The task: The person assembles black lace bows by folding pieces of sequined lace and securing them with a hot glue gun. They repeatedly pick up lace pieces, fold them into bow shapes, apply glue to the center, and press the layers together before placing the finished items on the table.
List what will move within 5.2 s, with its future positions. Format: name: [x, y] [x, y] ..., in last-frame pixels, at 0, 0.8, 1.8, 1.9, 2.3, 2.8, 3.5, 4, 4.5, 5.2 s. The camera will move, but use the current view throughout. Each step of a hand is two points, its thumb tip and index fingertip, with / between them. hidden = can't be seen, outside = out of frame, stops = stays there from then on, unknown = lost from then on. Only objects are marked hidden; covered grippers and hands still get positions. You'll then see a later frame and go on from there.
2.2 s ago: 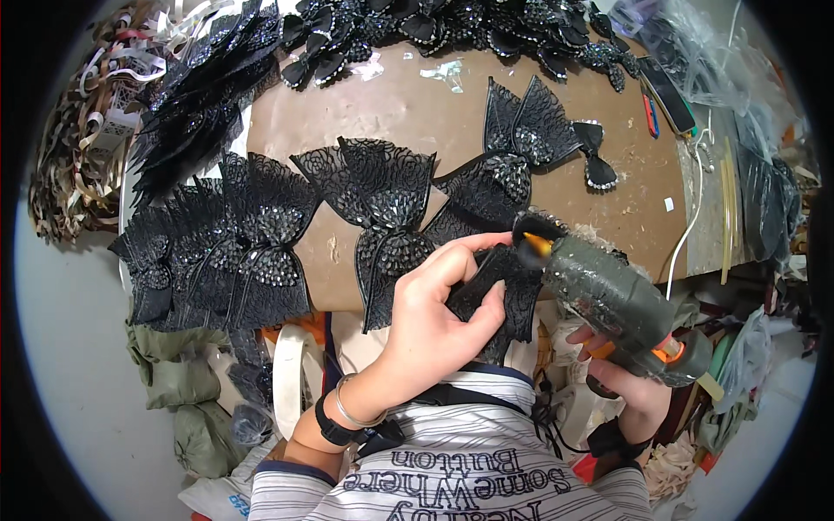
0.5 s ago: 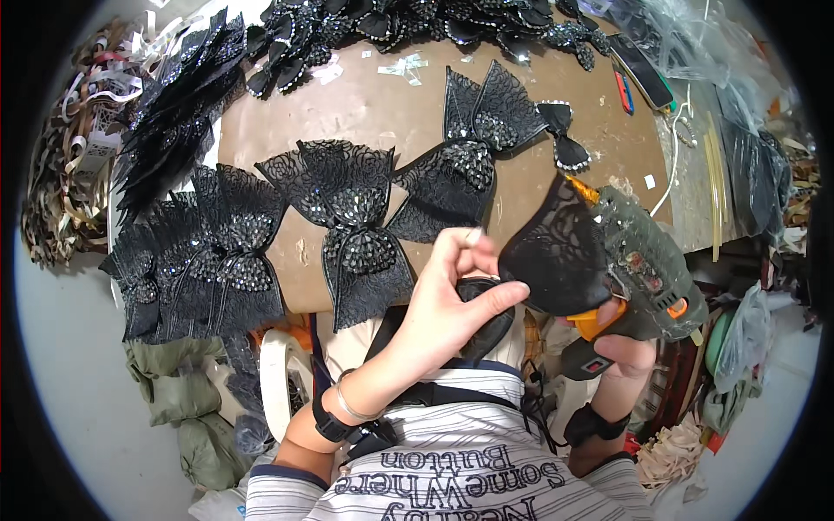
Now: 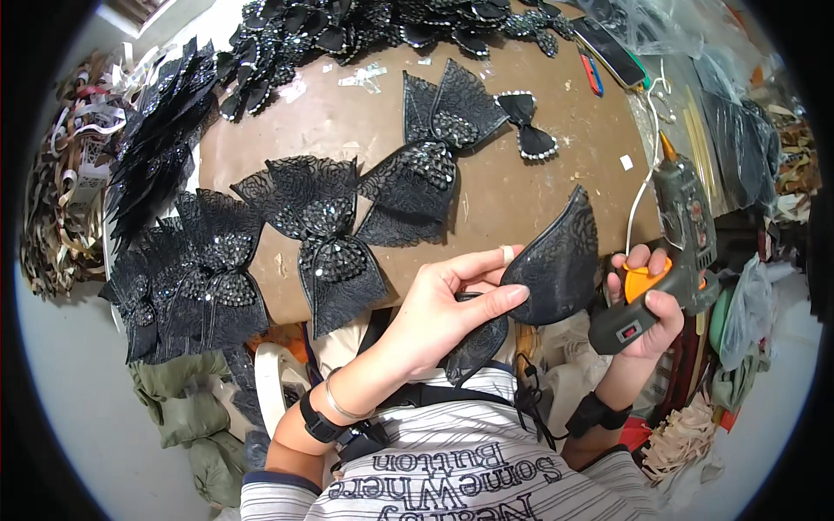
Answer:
gray hot glue gun: [680, 247] [707, 232] [654, 188] [651, 185] [715, 271] [638, 239] [707, 297] [658, 238] [573, 331] [555, 321]
black sequined lace bow: [515, 293] [609, 185] [574, 207] stops
black sequined lace bow: [443, 145] [443, 145] [508, 219] [505, 234] [516, 236] [482, 252] [534, 262] [481, 282] [433, 257] [422, 256]
left hand: [518, 295]/[515, 252] [601, 194]/[586, 150] [511, 293]/[505, 201] [492, 273]/[488, 216] [505, 261]/[498, 244] [479, 233]/[492, 190] [533, 263]/[516, 254] [470, 248]/[454, 261] [411, 220]/[406, 235] [400, 243]/[391, 251]
right hand: [651, 300]/[652, 274] [672, 255]/[679, 227] [625, 265]/[618, 217] [626, 271]/[619, 227] [664, 406]/[665, 356] [591, 318]/[599, 280] [646, 414]/[646, 377] [606, 338]/[611, 292] [555, 403]/[566, 358] [536, 401]/[551, 353]

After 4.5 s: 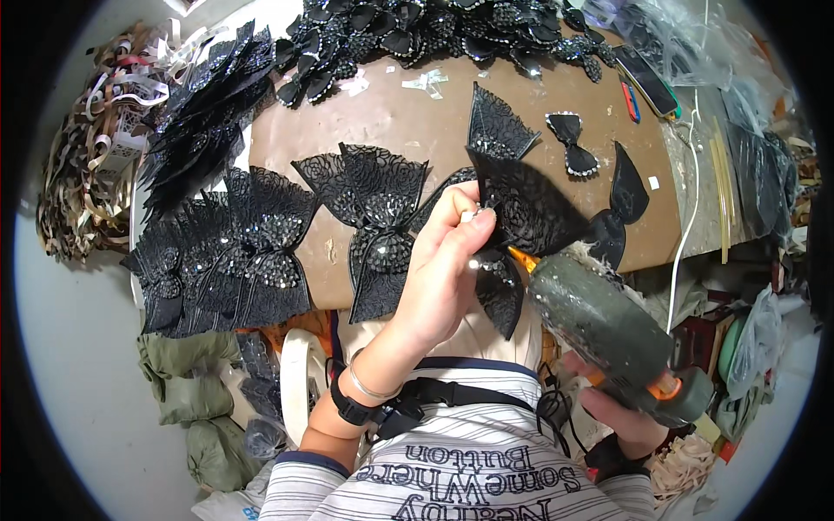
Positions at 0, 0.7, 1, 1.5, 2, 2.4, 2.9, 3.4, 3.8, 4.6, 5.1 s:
gray hot glue gun: [606, 332] [591, 322] [601, 319] [650, 303] [713, 254] [722, 262] [724, 215] [713, 200] [652, 215] [660, 236] [602, 313]
black sequined lace bow: [503, 247] [498, 244] [498, 247] [514, 247] [565, 272] [600, 275] [627, 214] [588, 194] stops
black sequined lace bow: [482, 156] [482, 156] [482, 156] [482, 156] [482, 156] [482, 156] [482, 156] [515, 160] [515, 191] [490, 284] [457, 247]
left hand: [481, 214]/[474, 228] [473, 233]/[460, 240] [478, 224]/[464, 241] [520, 234]/[464, 155] [575, 268]/[542, 196] [609, 289]/[592, 229] [630, 216]/[608, 157] [518, 188]/[489, 158] [537, 239]/[489, 145] [516, 277]/[520, 221] [484, 246]/[478, 224]
right hand: [585, 399]/[598, 357] [568, 397]/[585, 352] [578, 392]/[588, 351] [632, 382]/[633, 344] [670, 327]/[673, 293] [679, 324]/[687, 289] [700, 245]/[705, 216] [678, 226]/[681, 202] [572, 294]/[608, 238] [564, 316]/[599, 267] [586, 386]/[595, 328]

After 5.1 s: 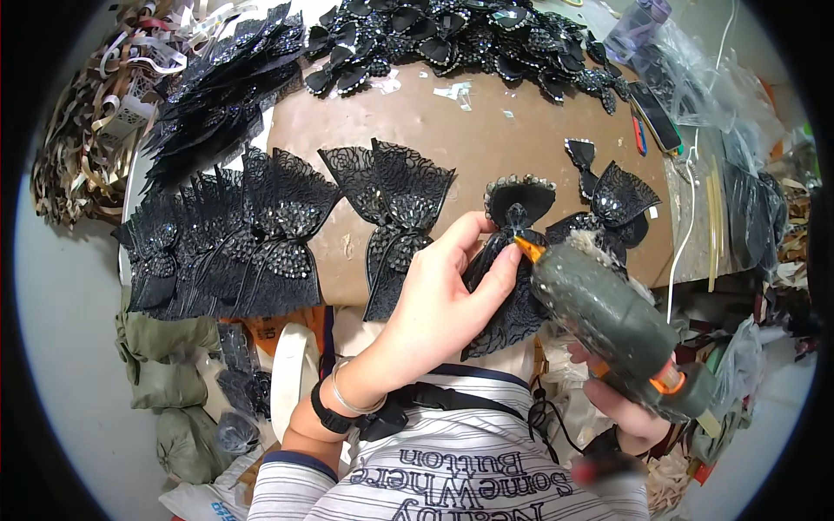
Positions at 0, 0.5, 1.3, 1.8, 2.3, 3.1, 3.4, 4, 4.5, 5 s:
gray hot glue gun: [610, 323] [622, 305] [720, 324] [701, 273] [688, 260] [691, 284] [722, 307] [708, 265] [619, 226] [611, 237]
black sequined lace bow: [516, 247] [520, 253] [519, 234] [554, 280] [539, 297] [554, 336] [593, 270] [595, 222] stops
black sequined lace bow: [408, 231] [408, 231] [408, 231] [408, 231] [408, 231] [408, 231] [408, 231] [408, 231] [413, 236] [516, 248]
left hand: [515, 254]/[507, 233] [517, 268]/[505, 244] [540, 279]/[543, 223] [546, 310]/[555, 224] [552, 322]/[530, 300] [576, 351]/[565, 335] [617, 275]/[601, 268] [584, 294]/[577, 265] [423, 261]/[391, 242] [524, 303]/[496, 226]
right hand: [592, 390]/[604, 336] [596, 375]/[604, 336] [676, 389]/[686, 362] [656, 326]/[669, 286] [639, 318]/[653, 269] [644, 342]/[663, 308] [690, 326]/[699, 302] [678, 298]/[687, 270] [581, 295]/[586, 252] [553, 328]/[572, 261]

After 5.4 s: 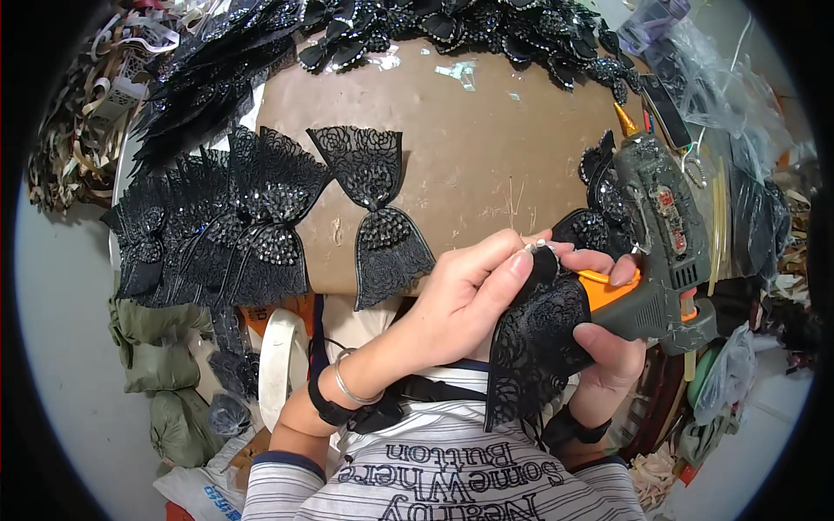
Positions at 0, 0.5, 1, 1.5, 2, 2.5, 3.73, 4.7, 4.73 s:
gray hot glue gun: [662, 241] [675, 257] [683, 316] [666, 315] [575, 344] [569, 345] [643, 262] [659, 264] [670, 266]
black sequined lace bow: [545, 280] [548, 292] [537, 286] [490, 206] [470, 205] [476, 221] [509, 262] stops
left hand: [528, 264]/[538, 278] [532, 272]/[527, 288] [504, 261]/[541, 272] [477, 250]/[464, 264] [456, 249]/[451, 260] [445, 254]/[456, 260] [521, 302]/[519, 251] [540, 282]/[528, 251] [539, 281]/[527, 250]
right hand: [581, 344]/[621, 276] [576, 348]/[625, 295] [557, 342]/[611, 318] [586, 400]/[609, 342] [554, 410]/[573, 360] [551, 413]/[562, 361] [588, 347]/[601, 301] [620, 337]/[627, 297] [629, 335]/[636, 297]

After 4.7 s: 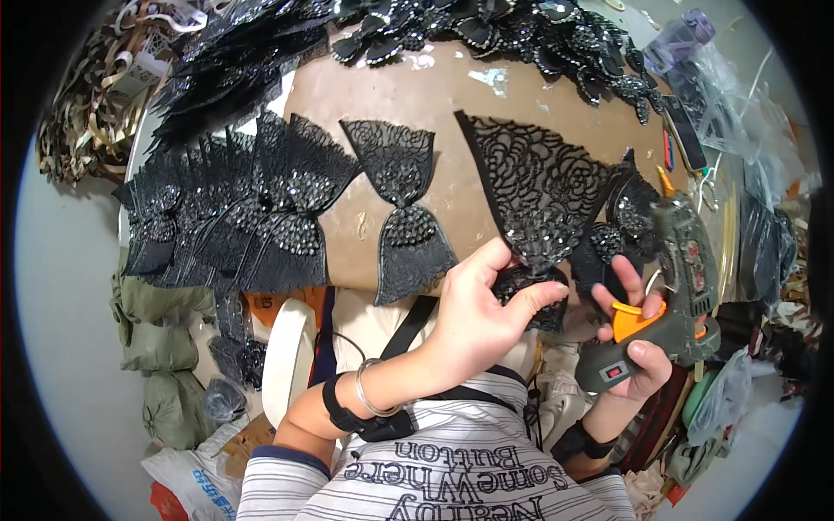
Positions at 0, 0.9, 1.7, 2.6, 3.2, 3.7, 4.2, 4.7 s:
gray hot glue gun: [680, 284] [695, 291] [588, 247] [664, 246] [686, 228] [617, 349] [614, 339] [627, 331]
black sequined lace bow: [537, 266] [522, 164] stops
black sequined lace bow: [404, 207] [404, 207] [420, 216] [534, 336] [531, 318] [505, 258] [499, 258] [513, 276]
left hand: [559, 289]/[550, 258] [367, 210]/[350, 204] [417, 232]/[399, 223] [499, 355]/[515, 305] [512, 339]/[510, 282] [499, 276]/[483, 233] [490, 285]/[475, 239] [500, 305]/[513, 262]
right hand: [637, 347]/[647, 311] [647, 352]/[659, 319] [542, 350]/[555, 272] [597, 361]/[621, 300] [649, 315]/[649, 262] [593, 433]/[599, 380] [588, 409]/[602, 350] [615, 408]/[616, 348]

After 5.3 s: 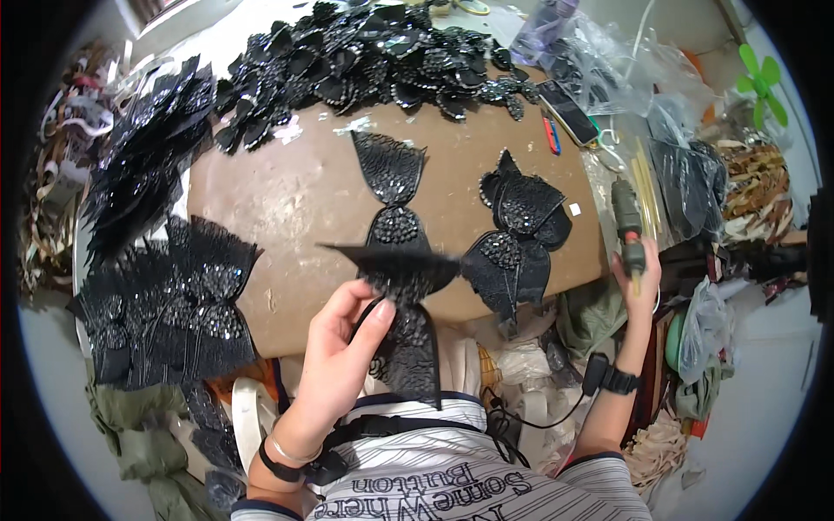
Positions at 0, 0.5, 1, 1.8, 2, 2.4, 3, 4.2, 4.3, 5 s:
gray hot glue gun: [628, 228] [597, 238] stops
black sequined lace bow: [397, 297] [459, 314] [431, 329] [398, 358] [392, 356] [399, 358] [428, 367] [417, 207] stops
left hand: [390, 309]/[392, 295] [450, 324]/[433, 311] [423, 342]/[402, 314] [392, 383]/[372, 377] [388, 393]/[375, 400] [388, 399]/[387, 411] [411, 369]/[392, 344] [339, 313]/[331, 331] [340, 320]/[334, 323] [344, 298]/[357, 286]
right hand: [618, 258]/[637, 243] [479, 325]/[481, 263] [436, 325]/[433, 280] [410, 381]/[417, 356] [411, 381]/[409, 366] [418, 381]/[409, 373] [429, 365]/[486, 248] [519, 259]/[516, 265] [520, 261]/[512, 253] [595, 100]/[624, 50]

